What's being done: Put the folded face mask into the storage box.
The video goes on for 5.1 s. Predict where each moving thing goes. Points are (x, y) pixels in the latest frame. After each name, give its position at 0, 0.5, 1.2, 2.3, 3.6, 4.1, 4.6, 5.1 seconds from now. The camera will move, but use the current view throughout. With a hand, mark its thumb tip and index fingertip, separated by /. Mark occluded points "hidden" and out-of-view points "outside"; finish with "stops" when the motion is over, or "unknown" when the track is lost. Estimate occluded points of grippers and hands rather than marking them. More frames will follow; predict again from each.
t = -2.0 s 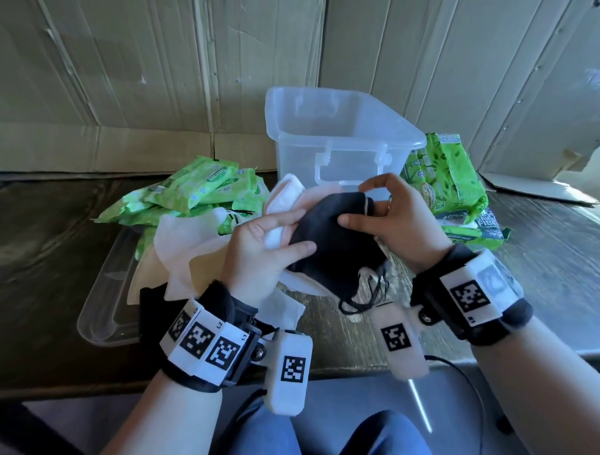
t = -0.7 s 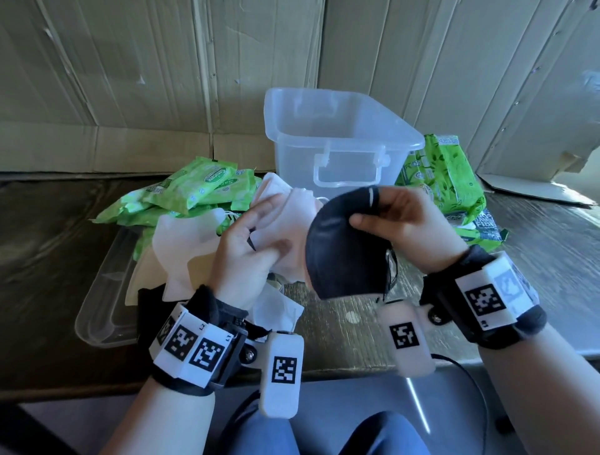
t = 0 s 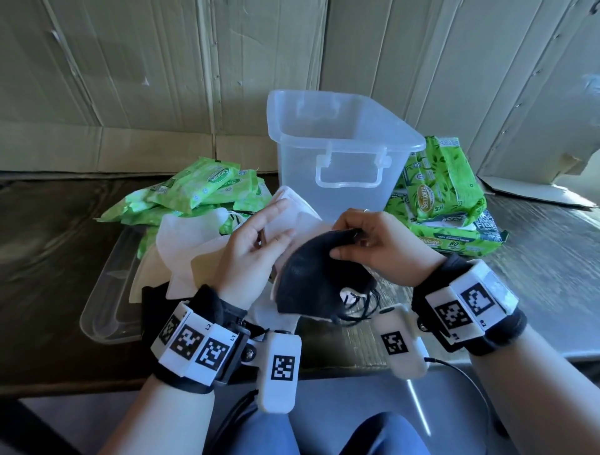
black face mask: (317, 277) (322, 258) (332, 259) (329, 227) (327, 200) (322, 277) (325, 251) (334, 257)
stack of pink and white face masks: (295, 223) (286, 217) (297, 208) (284, 215) (287, 239) (289, 236) (296, 205) (313, 205)
left hand: (296, 231)/(292, 197) (295, 253)/(288, 202) (321, 237)/(325, 226) (313, 259)/(297, 203) (259, 199)/(288, 207) (274, 221)/(283, 221) (294, 229)/(314, 229) (324, 246)/(325, 236)
right hand: (328, 252)/(333, 246) (346, 235)/(339, 216) (333, 237)/(336, 184) (335, 206)/(356, 199) (329, 197)/(333, 186) (317, 287)/(315, 280) (318, 239)/(323, 195) (325, 241)/(341, 189)

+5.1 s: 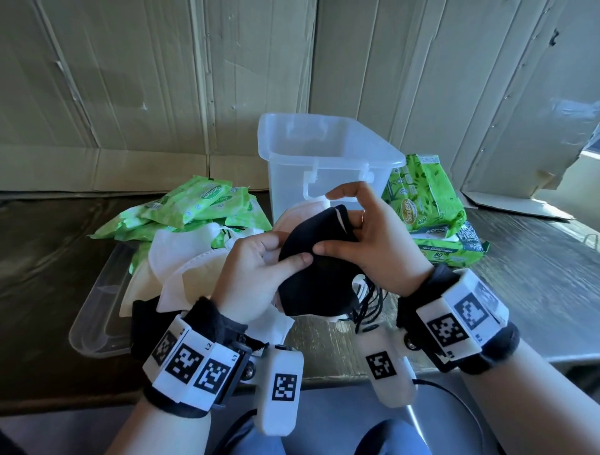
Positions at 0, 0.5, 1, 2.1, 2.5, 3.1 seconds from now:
black face mask: (319, 265) (316, 255) (316, 254) (320, 260) (318, 271) (324, 248)
stack of pink and white face masks: (298, 216) (293, 203) (293, 205) (299, 207) (301, 221) (302, 202)
left hand: (310, 256)/(310, 245) (308, 246)/(310, 218) (311, 247)/(310, 217) (312, 258)/(318, 211) (312, 253)/(311, 210) (295, 240)/(293, 181)
right hand: (310, 250)/(323, 201) (315, 231)/(332, 211) (320, 224)/(341, 203) (321, 238)/(327, 214) (318, 248)/(322, 230) (319, 241)/(333, 191)

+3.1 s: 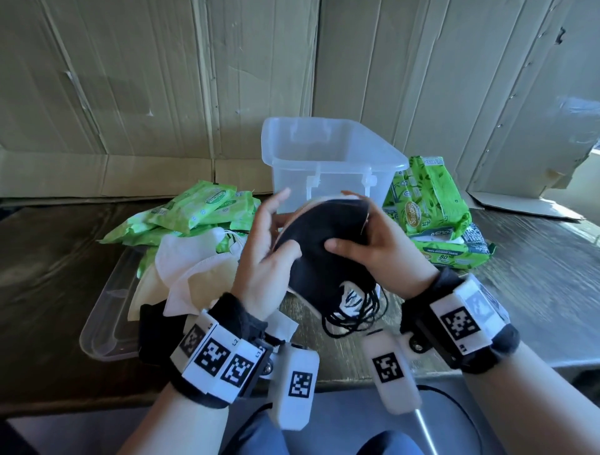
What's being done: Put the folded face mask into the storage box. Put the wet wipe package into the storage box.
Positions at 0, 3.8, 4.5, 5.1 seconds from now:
black face mask: (326, 253) hidden (313, 155) hidden
stack of pink and white face masks: (305, 208) hidden (309, 174) hidden
beige face mask: (211, 286) (211, 286) (243, 272) (279, 250)
white face mask: hidden (262, 225) (259, 246) (309, 204)
left hand: (298, 246)/(295, 187) (195, 218)/(200, 217) (235, 271)/(216, 258) (253, 223)/(274, 232)
right hand: (322, 246)/(336, 196) (238, 84)/(237, 91) (271, 263)/(270, 258) (319, 201)/(337, 212)

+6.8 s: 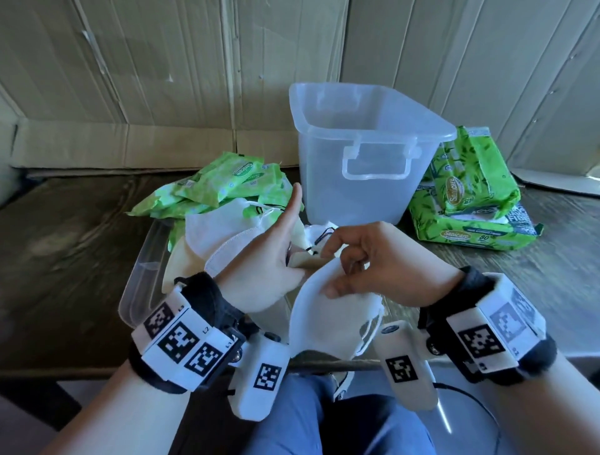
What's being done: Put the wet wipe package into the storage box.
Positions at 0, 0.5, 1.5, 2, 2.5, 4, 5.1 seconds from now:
beige face mask: (305, 260) (296, 238) hidden hidden hidden hidden hidden
white face mask: (330, 314) (323, 279) (296, 268) (223, 225) (199, 223) hidden hidden
white face mask: (289, 314) (289, 314) (289, 314) (259, 303) (295, 206) (250, 241) (222, 210)
left hand: (320, 270)/(300, 177) (293, 260)/(315, 226) (291, 254)/(301, 220) (202, 218)/(214, 193) (189, 214)/(195, 189) (248, 230)/(227, 170) (198, 219)/(210, 191)
right hand: (319, 291)/(322, 261) (324, 259)/(331, 228) (306, 234)/(318, 231) (266, 338)/(234, 294) (291, 182)/(301, 188) (247, 209)/(244, 180) (257, 188)/(240, 170)

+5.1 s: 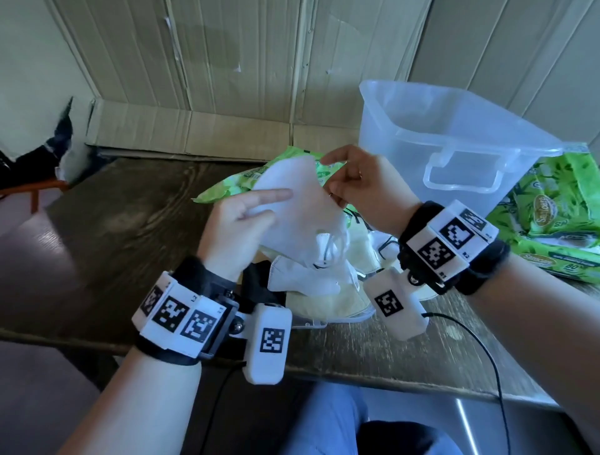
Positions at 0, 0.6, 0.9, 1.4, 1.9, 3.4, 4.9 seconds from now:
white face mask: (298, 208) (192, 183) (183, 185) (221, 175) (369, 184) (404, 185) hidden
white face mask: (273, 237) (273, 237) (266, 240) (328, 160) (418, 253) (411, 251) (411, 224)
cream face mask with black loops: (244, 257) (244, 257) (244, 257) (280, 144) (347, 240) (415, 196) (362, 193)
left hand: (277, 215)/(297, 189) (186, 191)/(187, 167) (182, 195)/(182, 173) (232, 181)/(241, 173) (365, 224)/(364, 215) (382, 236)/(398, 203) (382, 205)/(330, 179)
right hand: (335, 188)/(323, 168) (287, 271)/(232, 232) (274, 238)/(253, 229) (318, 138)/(330, 125) (386, 235)/(389, 223) (418, 220)/(443, 219) (407, 212)/(418, 197)

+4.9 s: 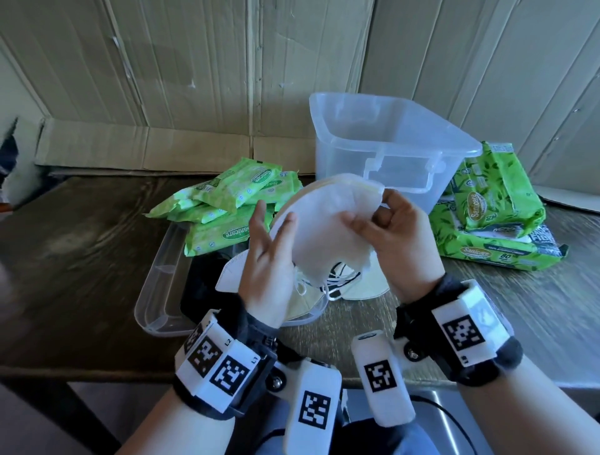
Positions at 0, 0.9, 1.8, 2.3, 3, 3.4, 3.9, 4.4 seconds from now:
white face mask: (328, 225) (294, 247) (311, 183) (309, 298) (314, 314) (291, 227) (306, 200) (294, 220)
tan face mask: (367, 281) (362, 280) (321, 235) (325, 245) (322, 266) (317, 266) (315, 245) (344, 238)
left hand: (304, 210)/(267, 187) (280, 240)/(285, 222) (325, 236)/(322, 241) (314, 232)/(316, 239) (312, 237)/(296, 267) (309, 236)/(304, 211) (286, 220)/(294, 210) (285, 221)/(299, 209)
right hand: (338, 214)/(350, 200) (358, 291)/(333, 252) (312, 219)/(325, 227) (315, 194)/(312, 178) (312, 229)/(303, 199) (324, 223)/(317, 219) (338, 203)/(330, 207) (354, 177)/(343, 161)

